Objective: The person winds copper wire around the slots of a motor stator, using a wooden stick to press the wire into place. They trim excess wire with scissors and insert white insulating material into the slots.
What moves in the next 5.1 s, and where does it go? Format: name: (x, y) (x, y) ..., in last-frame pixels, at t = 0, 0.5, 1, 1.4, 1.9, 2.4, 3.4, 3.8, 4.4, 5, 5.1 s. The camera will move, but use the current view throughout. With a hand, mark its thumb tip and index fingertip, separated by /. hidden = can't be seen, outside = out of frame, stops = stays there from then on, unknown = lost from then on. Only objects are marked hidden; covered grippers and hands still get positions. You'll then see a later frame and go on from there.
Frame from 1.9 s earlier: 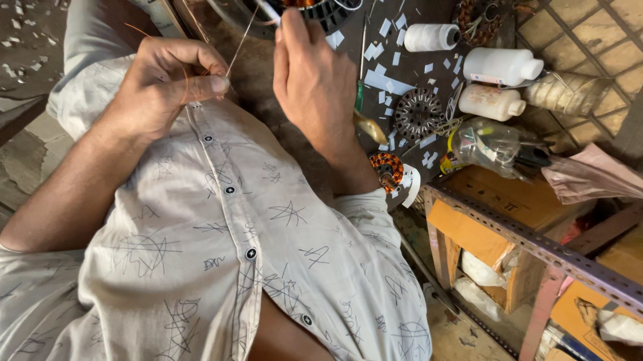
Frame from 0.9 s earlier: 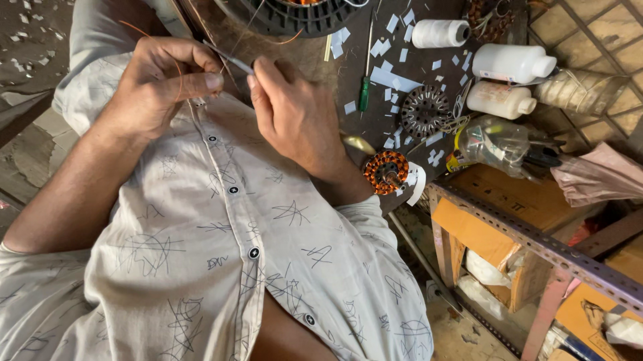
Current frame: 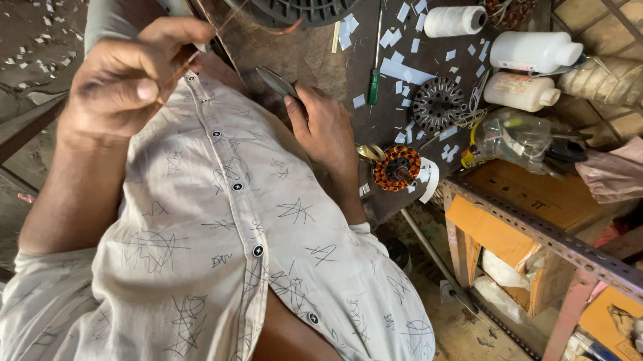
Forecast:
scissors with brass handles: (315, 114) (312, 111) (311, 72) (324, 66) (300, 92) (326, 79) (321, 113) (314, 112) (313, 76) (308, 74) (323, 59)
thin copper lead wires: (206, 44) (217, 46) (225, 48) (230, 50) (226, 59) (237, 56) (227, 62) (227, 59) stops
left hand: (158, 90)/(167, 97) (161, 48)/(159, 42) (201, 98)/(196, 93) (205, 100)/(199, 98) (207, 103)/(202, 100) (208, 110)/(204, 108) (188, 127)/(181, 123) (155, 52)/(153, 37) (202, 106)/(200, 105) stops
right hand: (288, 99)/(299, 104) (281, 92)/(292, 93) (274, 34)/(284, 19) (288, 32)/(297, 10) (268, 55)/(279, 53) (284, 49)/(296, 44) (290, 95)/(300, 95) (285, 93)/(299, 100) (276, 36)/(284, 17) (267, 31)/(273, 10) (279, 22)/(280, 5)

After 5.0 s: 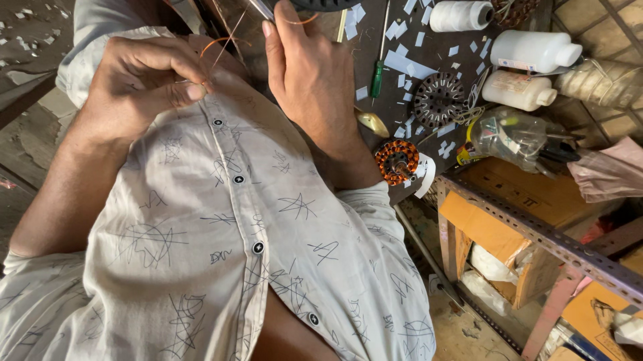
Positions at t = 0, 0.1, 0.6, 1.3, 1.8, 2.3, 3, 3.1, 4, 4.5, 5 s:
scissors with brass handles: (311, 62) (328, 48) (305, 71) (293, 90) (325, 103) (317, 86) (295, 73) (311, 68) (279, 98) (334, 104) (332, 105)
thin copper lead wires: (229, 38) (233, 40) (228, 45) (219, 61) (213, 32) (216, 39) (219, 48) (225, 42) (209, 81) (249, 13) (258, 25)
left hand: (204, 91)/(201, 92) (203, 91)/(201, 92) (203, 94)/(201, 95) (204, 91)/(203, 89) (143, 105)/(139, 95) (152, 70)/(149, 64) (182, 101)/(181, 96) (186, 101)/(183, 97) (193, 107)/(192, 102) outside outside
right hand: (272, 15)/outside (285, 6)/outside (271, 36)/(276, 28) (256, 58)/(268, 59) (291, 83)/(307, 98) (283, 64)/(298, 72) (258, 54)/(268, 57) (264, 44)/(275, 45) (233, 79)/(245, 76) (304, 83)/(313, 88) (305, 80)/(316, 93)

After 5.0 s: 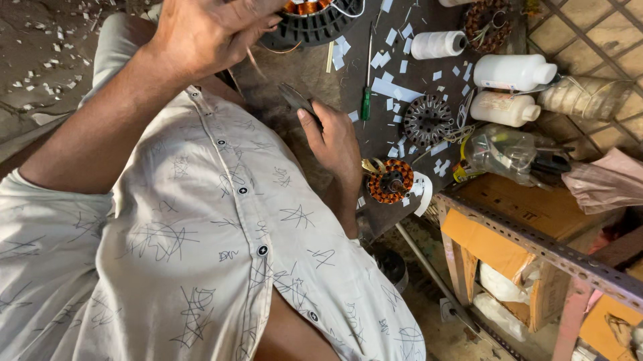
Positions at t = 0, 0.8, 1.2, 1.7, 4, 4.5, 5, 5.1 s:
scissors with brass handles: (328, 130) (264, 107) (255, 105) (253, 106) (342, 109) stops
large copper-wound motor stator: (309, 4) (309, 4) (309, 4) (309, 4) (254, 1) (267, 9) (264, 14) (263, 19)
round black ribbed plastic stand: (306, 26) (306, 26) (306, 26) (306, 26) (255, 13) (260, 17) (257, 28) (257, 32)
thin copper lead wires: (255, 62) (230, 49) (232, 49) hidden (195, 69) hidden hidden hidden
left hand: (266, 17)/outside (211, 97)/(226, 95) (206, 101)/(221, 99) (190, 103)/(204, 102) outside (206, 82)/outside unknown
right hand: (300, 108)/(312, 120) (244, 103)/(241, 95) (234, 100)/(227, 88) (228, 101)/(231, 94) (342, 27)/outside (314, 61)/outside (283, 86)/(306, 67) (285, 89)/(303, 71)

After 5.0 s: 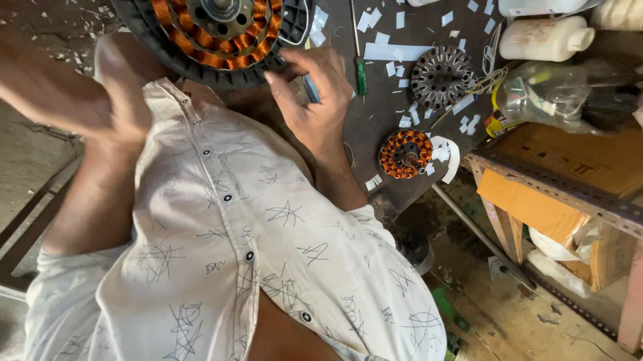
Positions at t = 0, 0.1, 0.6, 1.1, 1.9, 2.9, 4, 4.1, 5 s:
large copper-wound motor stator: (219, 10) (220, 16) (228, 35) (231, 33) (210, 31) (210, 12) (214, 18) (214, 18) (211, 10)
round black ribbed plastic stand: (216, 28) (218, 32) (229, 46) (229, 44) (206, 40) (208, 24) (212, 29) (211, 29) (206, 23)
thin copper lead wires: hidden hidden (287, 73) (287, 66) (287, 53) hidden hidden hidden hidden
right hand: (269, 76)/(287, 50) (272, 79)/(286, 55) (287, 80)/(291, 72) (289, 76)/(291, 68) (281, 73)/(282, 67) (324, 64)/(314, 72) (283, 81)/(285, 75) (281, 81)/(282, 77) (273, 77)/(275, 74)

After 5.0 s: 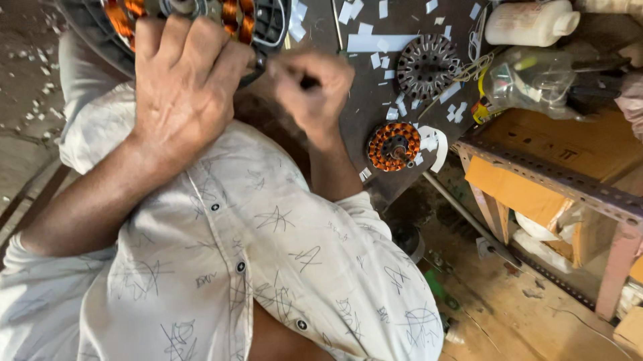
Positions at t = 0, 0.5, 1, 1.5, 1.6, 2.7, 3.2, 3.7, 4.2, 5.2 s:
scissors with brass handles: hidden hidden hidden (313, 118) (308, 116) (294, 124) (294, 120) (284, 115) (286, 109) (304, 136)
large copper-wound motor stator: (181, 8) (181, 4) outside (188, 29) (188, 29) (188, 29) (188, 29) (188, 29) (188, 29) (186, 20)
round black ribbed plastic stand: (177, 22) (176, 19) (175, 10) (187, 39) (187, 39) (187, 39) (187, 39) (187, 39) (187, 39) (177, 29)
thin copper lead wires: hidden hidden hidden (237, 82) (236, 85) (247, 96) (251, 93) (235, 83) (237, 81) hidden
left hand: (227, 72)/(235, 65) (241, 70)/(248, 60) (241, 70)/(248, 57) (237, 144)/(252, 132) (234, 147)/(247, 141) (242, 168)/(240, 165) (244, 166)/(242, 161) (218, 156)/(230, 153) (218, 151)/(232, 149) (242, 89)/(246, 27)
right hand: (254, 74)/(256, 71) (266, 75)/(264, 73) (276, 45)/(273, 41) (303, 103)/(310, 77) (300, 119)/(306, 84) (270, 121)/(265, 113) (268, 116)/(266, 114) (256, 110)/(257, 114) (254, 105)/(254, 103) (266, 119)/(278, 116)

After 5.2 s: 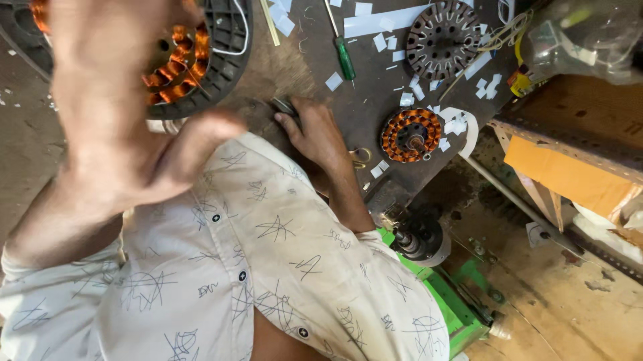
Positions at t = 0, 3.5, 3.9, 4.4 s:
scissors with brass handles: (316, 130) (309, 113) (309, 113) (317, 119)
large copper-wound motor stator: (146, 42) outside outside outside
round black ribbed plastic stand: (141, 52) outside (132, 2) (132, 2)
thin cream stick: hidden (280, 30) (221, 46) (212, 40)
left hand: (219, 103)/(203, 40) (218, 68)/(172, 12) (215, 74)/(214, 60) (209, 54)/(218, 58)
right hand: (278, 115)/(291, 110) outside outside (303, 124)/(303, 91)

